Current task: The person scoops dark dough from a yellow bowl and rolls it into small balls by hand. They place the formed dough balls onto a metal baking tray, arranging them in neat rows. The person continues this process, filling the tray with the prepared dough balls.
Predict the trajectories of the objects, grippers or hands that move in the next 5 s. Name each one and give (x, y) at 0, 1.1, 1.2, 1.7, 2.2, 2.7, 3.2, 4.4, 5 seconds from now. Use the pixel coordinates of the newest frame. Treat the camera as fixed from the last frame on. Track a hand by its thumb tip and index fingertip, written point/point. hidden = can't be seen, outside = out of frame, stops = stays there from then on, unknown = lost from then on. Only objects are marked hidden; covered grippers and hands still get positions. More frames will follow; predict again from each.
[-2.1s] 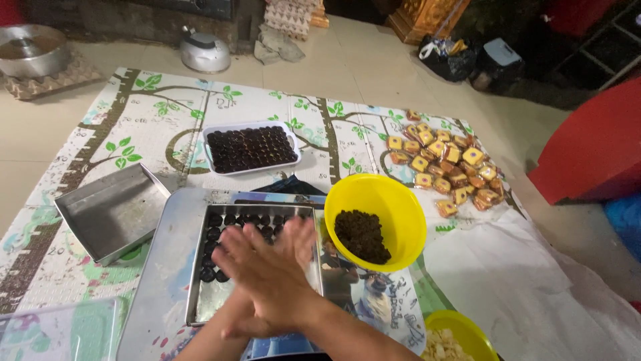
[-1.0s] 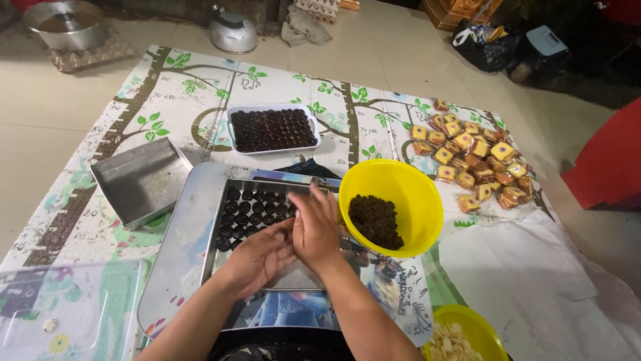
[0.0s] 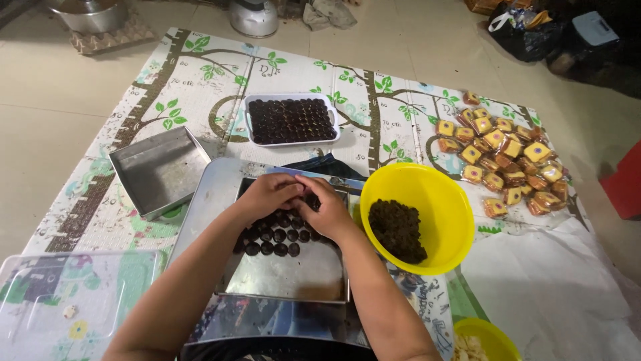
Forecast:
left hand: (302, 186)/(302, 187) (301, 180)/(308, 188) (301, 180)/(306, 191) (302, 186)/(304, 196) (302, 187)/(303, 197) (301, 190)/(301, 201) (301, 191)/(299, 202) (299, 186)/(289, 202) (295, 190)/(303, 193)
right hand: (297, 202)/(297, 178) (305, 191)/(303, 174) (303, 192)/(303, 178) (304, 190)/(301, 179) (301, 197)/(300, 190) (300, 197)/(299, 195) (301, 199)/(300, 197) (297, 201)/(299, 195) (309, 189)/(308, 183)

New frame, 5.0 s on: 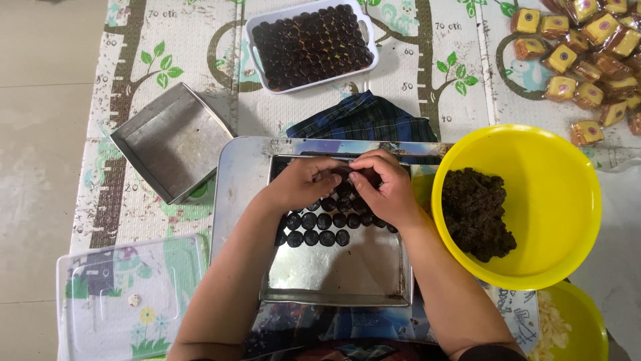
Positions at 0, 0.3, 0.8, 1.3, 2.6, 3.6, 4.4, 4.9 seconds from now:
right hand: (353, 172)/(351, 164) (352, 175)/(349, 163) (349, 182)/(351, 172) (344, 197)/(350, 181) (357, 176)/(360, 161) (359, 172)/(359, 161) (360, 173)/(357, 158) (353, 173)/(351, 168)

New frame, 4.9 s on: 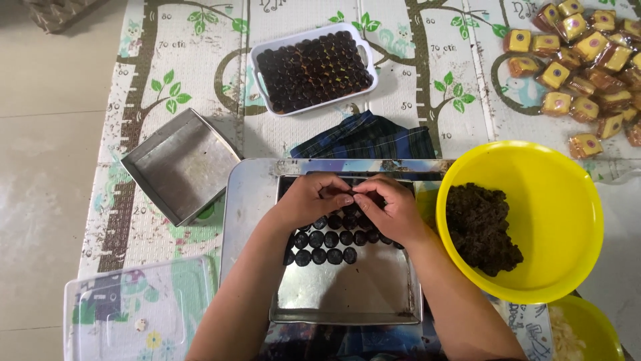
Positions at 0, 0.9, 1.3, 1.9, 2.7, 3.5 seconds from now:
right hand: (357, 192)/(355, 188) (354, 200)/(353, 178) (354, 201)/(355, 180) (355, 207)/(352, 183) (356, 204)/(352, 188) (357, 196)/(352, 191)

